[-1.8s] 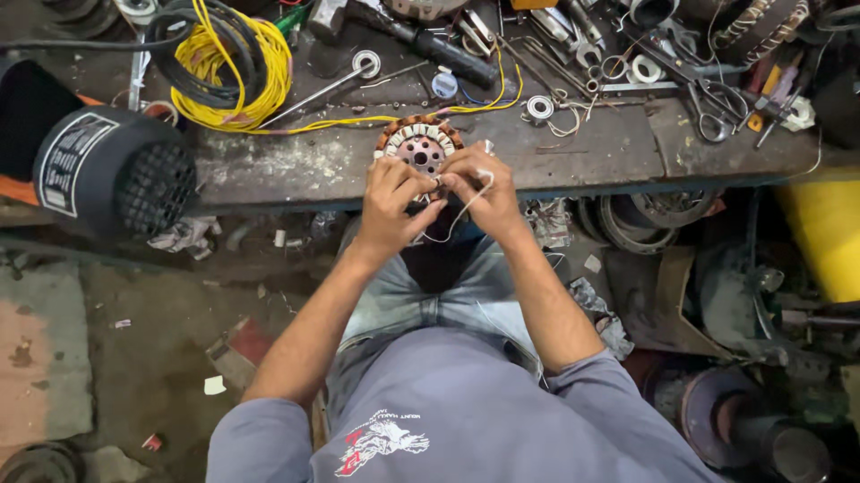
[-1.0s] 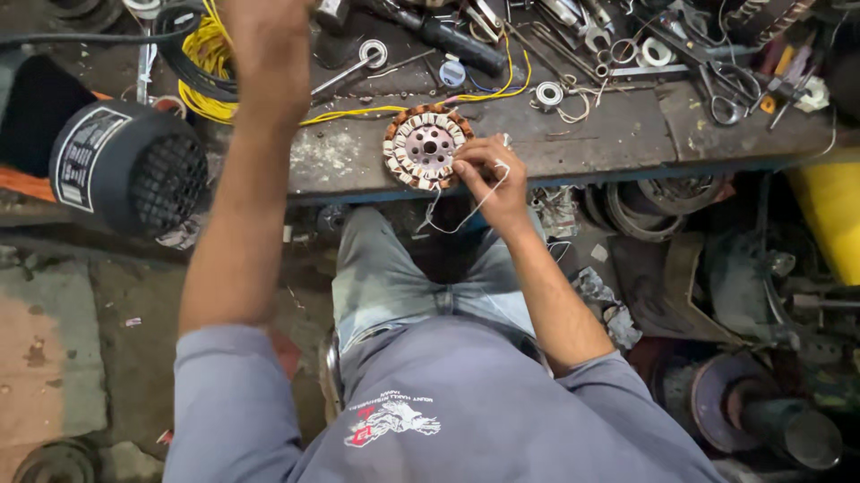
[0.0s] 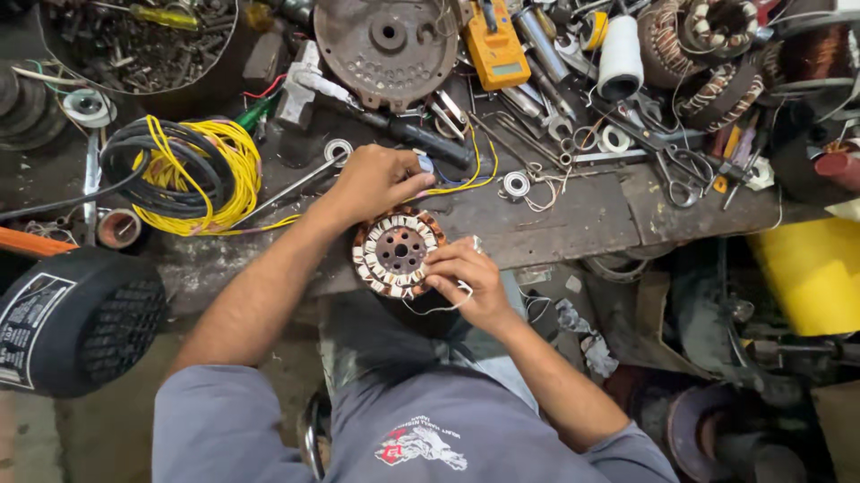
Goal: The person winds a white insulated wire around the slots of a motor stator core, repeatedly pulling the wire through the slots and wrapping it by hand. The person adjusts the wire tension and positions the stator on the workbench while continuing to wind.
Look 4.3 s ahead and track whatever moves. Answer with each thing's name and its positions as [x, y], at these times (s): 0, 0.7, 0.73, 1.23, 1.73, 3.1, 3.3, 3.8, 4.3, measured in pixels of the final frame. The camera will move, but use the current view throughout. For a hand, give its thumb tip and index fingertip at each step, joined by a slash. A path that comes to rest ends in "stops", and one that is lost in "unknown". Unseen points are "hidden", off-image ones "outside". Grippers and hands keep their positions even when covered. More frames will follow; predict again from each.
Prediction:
white winding wire: [454, 305] [440, 290] [440, 291] [456, 308] [455, 295] [472, 295] [470, 298] [465, 296] [466, 291]
left hand: [432, 183]/[417, 179] [432, 161]/[412, 152] [431, 159]/[410, 151] [342, 84]/[296, 24] [419, 146]/[400, 116] [264, 75]/[281, 54] [385, 120]/[367, 96] [410, 149]/[394, 134] [399, 128]/[379, 64]
right hand: [430, 279]/[430, 271] [436, 273]/[438, 269] [436, 274]/[438, 270] [444, 278]/[442, 272] [441, 280]/[442, 270] [461, 266]/[465, 254] [458, 272]/[459, 267] [452, 268]/[450, 260] [459, 265]/[462, 261]

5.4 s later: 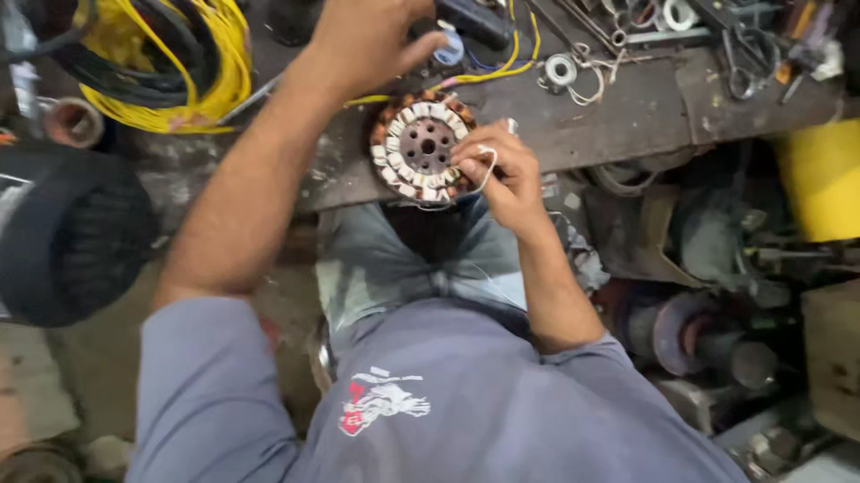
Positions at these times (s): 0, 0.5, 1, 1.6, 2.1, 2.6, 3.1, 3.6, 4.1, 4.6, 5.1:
white winding wire: [477, 188] [487, 183] [482, 193] [479, 182] [493, 222] [502, 198] [496, 193] [420, 223] [436, 184] [419, 187] [410, 209]
right hand: [465, 172]/[464, 172] [472, 155]/[470, 158] [472, 162]/[471, 168] [479, 153]/[471, 158] [522, 226]/[515, 166] [572, 186]/[512, 159] [525, 155]/[511, 157] [401, 263]/[411, 237] [462, 194]/[442, 203] [447, 206]/[453, 192] [444, 205]/[444, 199]

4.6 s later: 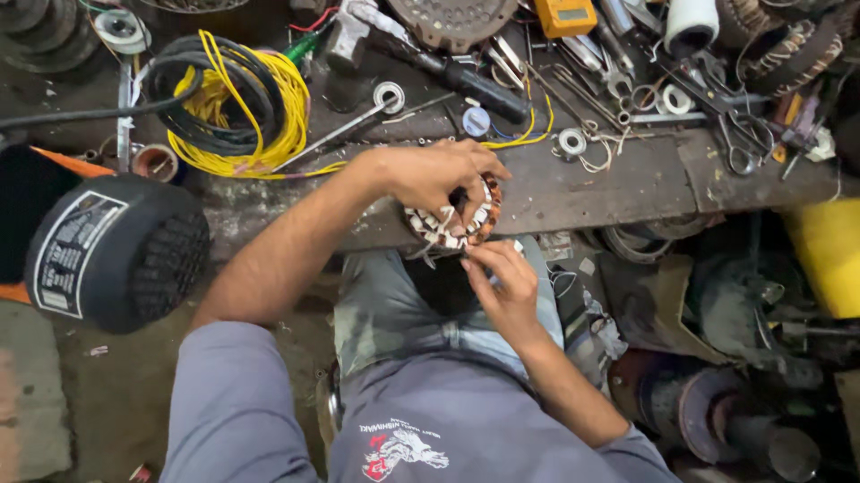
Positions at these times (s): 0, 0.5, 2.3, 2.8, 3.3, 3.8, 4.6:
white winding wire: [441, 241] [432, 261] [565, 287] [503, 282] [605, 266] [554, 315] [552, 269]
right hand: [466, 260]/[472, 248] [463, 259]/[464, 254] [723, 351]/[734, 361] [512, 305]/[517, 261] [802, 336]/[788, 346] [642, 288]/[659, 282] [633, 296]/[626, 314]

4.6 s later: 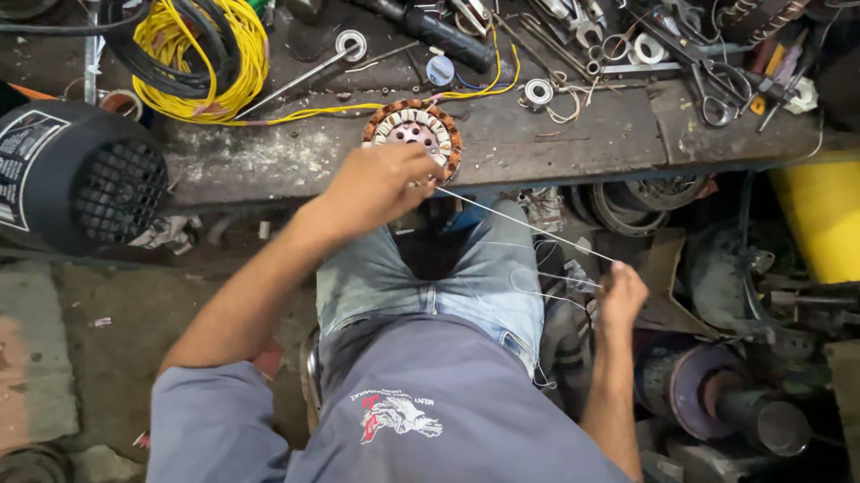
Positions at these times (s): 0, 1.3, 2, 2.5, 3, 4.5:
round copper-wound motor stator: [411, 144] [417, 154] [421, 156] [420, 157] [416, 166] [416, 166]
white winding wire: [527, 225] [467, 229] [446, 224] [458, 231] [462, 215] [440, 221]
left hand: [430, 194]/[434, 174] [433, 210]/[432, 194] [422, 213]/[440, 194] [426, 222]/[437, 204] [383, 221]/[391, 243] [413, 220]/[424, 234]
right hand: [618, 262]/[612, 281] [453, 233]/[460, 207] [462, 268]/[474, 281] [452, 267]/[459, 264] [566, 231]/[559, 233] [489, 199]/[492, 196]

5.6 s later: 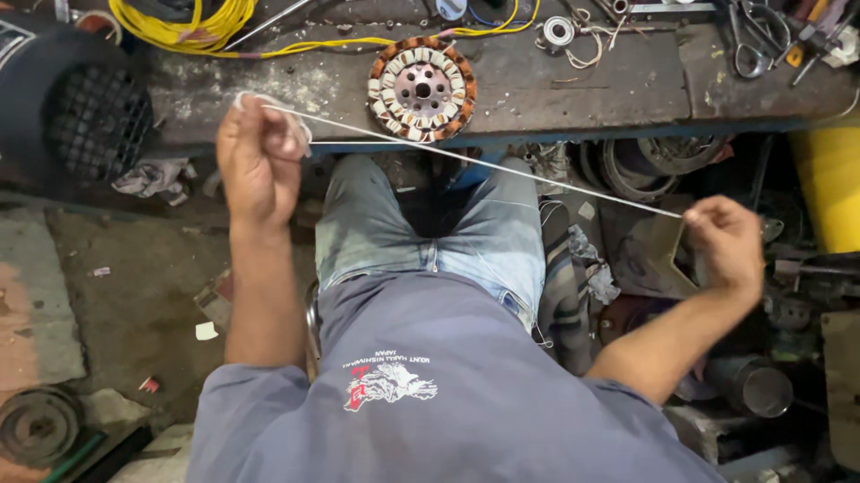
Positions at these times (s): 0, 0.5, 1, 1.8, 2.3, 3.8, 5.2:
round copper-wound motor stator: [422, 90] [422, 90] [422, 90] [422, 90] [422, 90] [399, 110] [420, 81]
white winding wire: [450, 154] [402, 250] [486, 249] [441, 198] [398, 174] [387, 204] [390, 168]
left hand: [253, 104]/[280, 121] [263, 203]/[283, 182] [396, 259]/[386, 204] [458, 210]/[455, 210] [294, 102]/[244, 68] [391, 77]/[390, 66] unknown
right hand: [689, 212]/[694, 216] [761, 199]/[757, 210] [659, 200]/[663, 210] [503, 227]/[497, 218] [487, 224]/[478, 217] [428, 133]/[430, 126] [443, 104]/[448, 91]

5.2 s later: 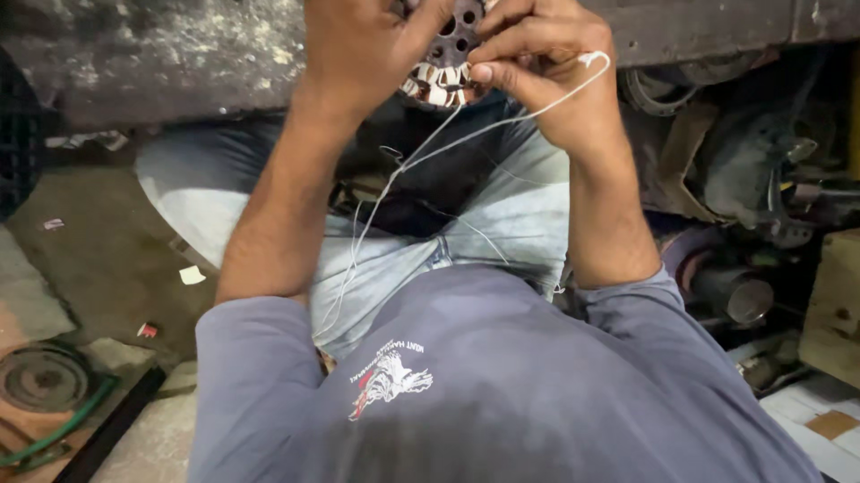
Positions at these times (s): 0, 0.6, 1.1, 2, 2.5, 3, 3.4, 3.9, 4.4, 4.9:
round copper-wound motor stator: [442, 35] [468, 38] [452, 58] [459, 42] [463, 47] [455, 56] [465, 23] [459, 24] [448, 44] [453, 37]
white winding wire: [410, 164] [427, 159] [414, 164] [413, 176] [405, 198] [405, 210] [409, 190] [399, 186] [388, 194] [403, 191]
right hand: [477, 72]/[484, 56] [490, 80]/[485, 73] [488, 86]/[485, 62] [457, 141]/[468, 109] [468, 115]/[474, 97] [487, 105]/[494, 91] [475, 131]/[483, 93] [480, 130]/[465, 130] [476, 126]/[461, 131] [482, 124]/[469, 133]

